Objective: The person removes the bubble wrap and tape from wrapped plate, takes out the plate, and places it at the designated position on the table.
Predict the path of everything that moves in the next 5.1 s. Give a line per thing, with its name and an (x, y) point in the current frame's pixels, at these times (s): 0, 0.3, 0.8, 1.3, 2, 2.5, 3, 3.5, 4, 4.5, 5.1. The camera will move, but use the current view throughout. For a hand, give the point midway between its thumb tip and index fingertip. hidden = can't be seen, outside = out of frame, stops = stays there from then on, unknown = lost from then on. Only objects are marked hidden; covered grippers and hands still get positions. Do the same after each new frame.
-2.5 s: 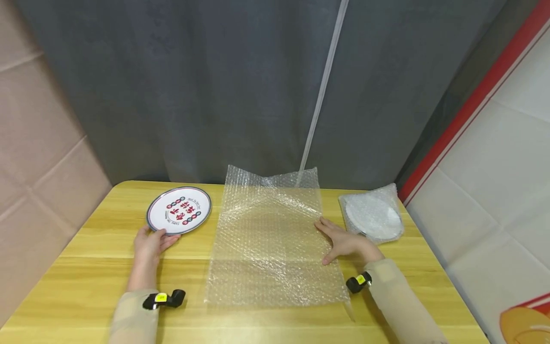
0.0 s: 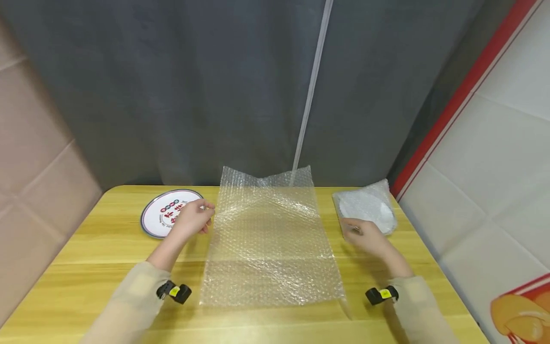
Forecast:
left hand: (211, 210) (232, 204) (265, 205) (293, 204) (312, 204) (323, 210) (332, 215) (341, 219) (349, 220) (348, 219) (353, 221)
right hand: (345, 227) (357, 220) (380, 214) (395, 208) (403, 205) (402, 208) (397, 214) (396, 216) (394, 218) stops

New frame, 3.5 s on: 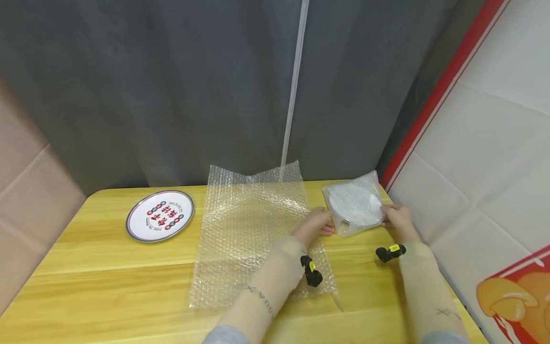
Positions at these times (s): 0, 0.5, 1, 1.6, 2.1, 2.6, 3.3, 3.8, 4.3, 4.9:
white plate with blue rim: (356, 205) (356, 205) (356, 206) (358, 207) (360, 206) (359, 206) (352, 207) (343, 208) (330, 210) (307, 215)
whitish bubble wrap sheet: (354, 204) (354, 204) (355, 205) (357, 205) (358, 204) (356, 205) (350, 205) (341, 205) (328, 207) (306, 212)
left hand: (331, 213) (339, 214) (338, 212) (343, 214) (342, 214) (340, 215) (331, 216) (321, 216) (306, 219) (283, 222)
right hand: (385, 208) (383, 210) (383, 210) (386, 212) (388, 209) (387, 209) (382, 207) (375, 207) (362, 209) (339, 213)

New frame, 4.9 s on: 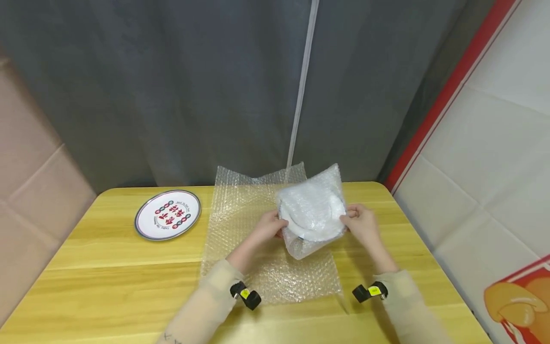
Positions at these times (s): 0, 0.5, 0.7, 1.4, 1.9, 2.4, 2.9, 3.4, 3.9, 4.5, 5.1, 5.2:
white plate with blue rim: (313, 216) (294, 221) (289, 221) (274, 219) stops
whitish bubble wrap sheet: (312, 212) (293, 218) (288, 218) (273, 217) stops
left hand: (288, 223) (269, 228) (263, 228) (247, 228) (244, 229) (244, 227) (242, 219) (242, 220) (243, 219) (246, 224) stops
right hand: (345, 214) (326, 221) (320, 221) (302, 221) (298, 223) (298, 221) (291, 220) (274, 237) stops

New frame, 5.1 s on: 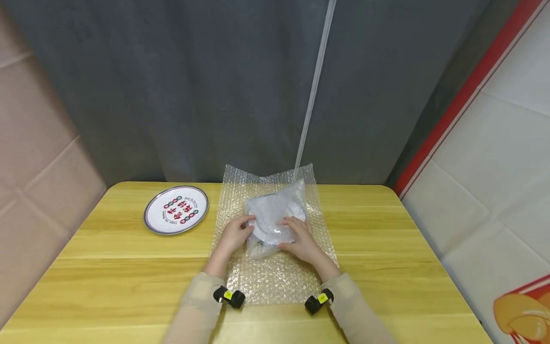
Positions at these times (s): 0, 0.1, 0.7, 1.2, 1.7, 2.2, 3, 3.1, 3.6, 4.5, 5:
left hand: (253, 223) (253, 222) (253, 220) (254, 220) (255, 219) (254, 215) (258, 202) (258, 201) (260, 206) (261, 224) (254, 221)
right hand: (278, 237) (278, 235) (279, 235) (280, 237) (276, 233) (276, 233) (274, 237) (273, 238) (270, 244) (282, 230) (295, 220)

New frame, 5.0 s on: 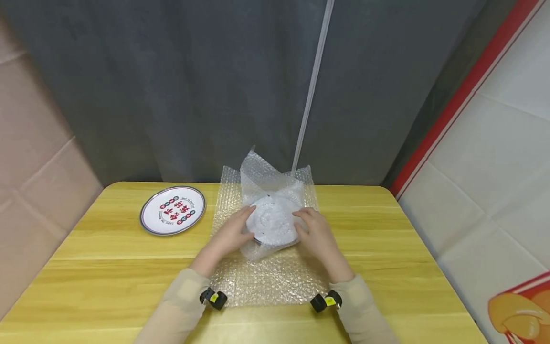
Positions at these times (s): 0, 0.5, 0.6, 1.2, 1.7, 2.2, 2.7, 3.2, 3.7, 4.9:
left hand: (253, 221) (246, 223) (244, 223) (228, 220) (212, 216) (210, 219) (210, 223) (207, 223) (209, 222) (216, 235)
right hand: (294, 220) (301, 218) (302, 218) (306, 219) (322, 230) (321, 230) (312, 221) (321, 226) (318, 230) (322, 235)

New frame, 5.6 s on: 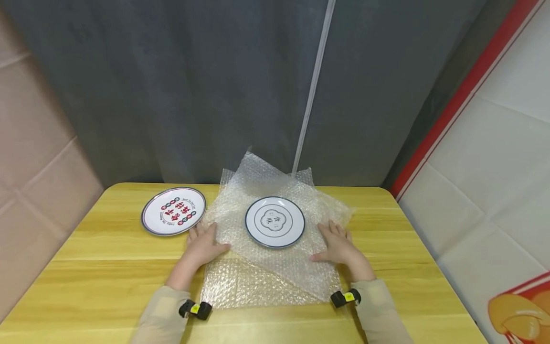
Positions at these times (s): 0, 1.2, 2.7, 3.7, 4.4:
left hand: (220, 235) (234, 233) (248, 223) (246, 222) (241, 221)

